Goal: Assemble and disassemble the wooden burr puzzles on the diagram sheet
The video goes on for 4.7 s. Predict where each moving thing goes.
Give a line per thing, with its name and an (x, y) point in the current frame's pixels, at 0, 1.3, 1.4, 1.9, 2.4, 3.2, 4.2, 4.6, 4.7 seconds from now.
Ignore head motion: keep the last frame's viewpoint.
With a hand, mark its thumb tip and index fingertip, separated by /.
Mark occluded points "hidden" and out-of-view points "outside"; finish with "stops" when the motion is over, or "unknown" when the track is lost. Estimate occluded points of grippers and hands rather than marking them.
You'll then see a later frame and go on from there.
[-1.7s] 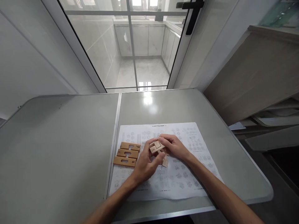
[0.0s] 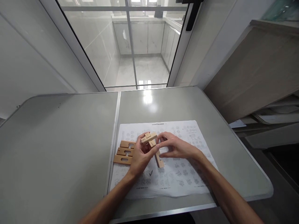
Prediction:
light wooden burr puzzle: (149, 139) (153, 142) (154, 143) (157, 145) (157, 147) (157, 148) (157, 149) (156, 148) (158, 142)
light notched wooden stick: (159, 159) (162, 144) (163, 146) (165, 147) (161, 145) (160, 151) hidden hidden hidden
left hand: (159, 145)/(150, 134) (162, 151)/(152, 134) (163, 152)/(153, 134) (163, 155)/(157, 137) (160, 154)/(155, 140) (161, 155)/(158, 141) (167, 160)/(159, 141) (164, 156)/(158, 139) (162, 153)/(155, 135)
right hand: (160, 157)/(154, 153) (162, 144)/(153, 139) (164, 148)/(153, 142) (164, 152)/(158, 148) (161, 150)/(159, 146) (158, 156)/(157, 150) (160, 143)/(170, 151) (159, 140)/(169, 155) (162, 135)/(168, 152)

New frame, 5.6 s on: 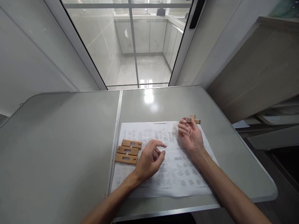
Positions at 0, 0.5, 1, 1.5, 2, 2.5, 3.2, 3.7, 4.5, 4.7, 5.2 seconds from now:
slotted brown wooden plank: (132, 144) (132, 144) (139, 145) (153, 139) (152, 138) (151, 136) (154, 135) (155, 133) (150, 139) (151, 135) (154, 135)
slotted brown wooden plank: (128, 151) (128, 151) (138, 153) (153, 146) (149, 145) (146, 144) stops
slotted brown wooden plank: (126, 159) (126, 159) (136, 161) (152, 153) (151, 152) (149, 153) (150, 158) (150, 148) (138, 132) stops
left hand: (163, 152)/(166, 150) (153, 155)/(156, 153) (138, 150)/(137, 134) (145, 138)/(147, 132) (146, 144)/(141, 141) (147, 145)/(141, 145) (151, 162)/(148, 155) (148, 149)/(146, 151) (139, 137)/(142, 133) (141, 139)/(143, 131) (142, 143)/(141, 130)
right hand: (190, 116)/(189, 120) (175, 123)/(176, 127) (164, 130)/(166, 135) (160, 134)/(161, 138) (159, 135)/(160, 139) (157, 137)/(157, 136) (157, 138)/(161, 139) (158, 135)/(162, 139) (157, 138)/(153, 137) (159, 137)/(156, 136) (159, 138)/(161, 140)

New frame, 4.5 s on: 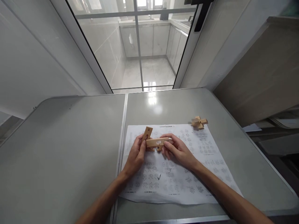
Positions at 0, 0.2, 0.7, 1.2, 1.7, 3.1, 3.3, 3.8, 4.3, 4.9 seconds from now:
slotted brown wooden plank: (157, 142) (159, 139) (162, 139) (161, 140) (161, 142) (158, 144) (158, 141) (156, 156) (157, 158) (154, 155)
slotted brown wooden plank: (146, 136) (148, 136) (148, 136) (149, 136) (150, 137) (155, 140) (156, 141) (158, 158) (156, 161) (150, 147)
left hand: (146, 140)/(148, 136) (147, 142)/(149, 134) (149, 146)/(148, 133) (149, 146)/(148, 131) (149, 147)/(150, 133) (153, 148)/(155, 135) (155, 149)/(149, 133) (165, 169)/(159, 143) (165, 175)/(159, 154) (147, 143)/(150, 152)
right hand: (165, 142)/(160, 141) (166, 140)/(163, 139) (166, 141)/(168, 143) (165, 144)/(168, 146) (163, 145)/(163, 149) (159, 150)/(156, 151) (162, 147)/(158, 151) (161, 154)/(167, 162) (161, 158)/(171, 168) (161, 149)/(162, 154)

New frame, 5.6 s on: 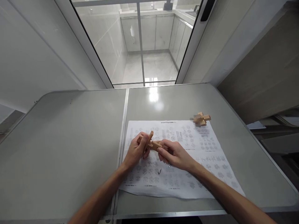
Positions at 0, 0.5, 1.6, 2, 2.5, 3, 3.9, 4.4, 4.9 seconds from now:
slotted brown wooden plank: (153, 146) (153, 146) (150, 145) (151, 145) (152, 146) (153, 155) (152, 164) (151, 165) (154, 163)
slotted brown wooden plank: hidden hidden (154, 143) (165, 136) (170, 133) (168, 138) (161, 160) (155, 155) (153, 155)
slotted brown wooden plank: (149, 140) (148, 139) (145, 139) (145, 140) (148, 140) (153, 147) (154, 156) (155, 155) (157, 157)
left hand: (148, 134)/(147, 143) (147, 133)/(147, 143) (143, 131)/(146, 141) (143, 131)/(146, 142) (146, 133)/(148, 143) (151, 138)/(153, 149) (156, 142)/(153, 158) (152, 140)/(151, 157) (151, 142)/(152, 150)
right hand: (158, 149)/(157, 153) (157, 150)/(158, 154) (159, 146)/(161, 147) (165, 136)/(165, 138) (171, 130)/(166, 133) (170, 140)/(158, 140) (165, 159)/(152, 158) (162, 153)/(154, 150) (159, 151)/(159, 150)

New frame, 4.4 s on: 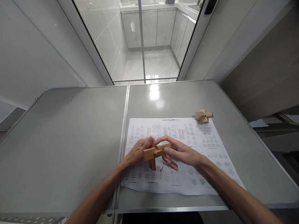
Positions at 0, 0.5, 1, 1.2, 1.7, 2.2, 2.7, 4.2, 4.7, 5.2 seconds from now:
slotted brown wooden plank: (152, 161) (155, 160) (153, 162) (160, 142) (187, 114) (191, 117) stops
slotted brown wooden plank: (156, 152) (154, 152) (151, 156) (159, 139) (189, 115) (191, 117) stops
slotted brown wooden plank: (156, 152) (159, 154) (155, 156) (161, 137) (187, 115) (190, 117) stops
left hand: (153, 137)/(152, 154) (153, 139)/(153, 147) (151, 135)/(153, 145) (145, 128)/(151, 131) (140, 125)/(144, 130) (143, 127)/(144, 131) (145, 128)/(145, 132) stops
right hand: (163, 150)/(155, 147) (161, 148)/(160, 147) (160, 154)/(157, 160) (167, 140)/(165, 147) (186, 119)/(186, 119) (179, 123)/(179, 125) (166, 132)/(167, 135) stops

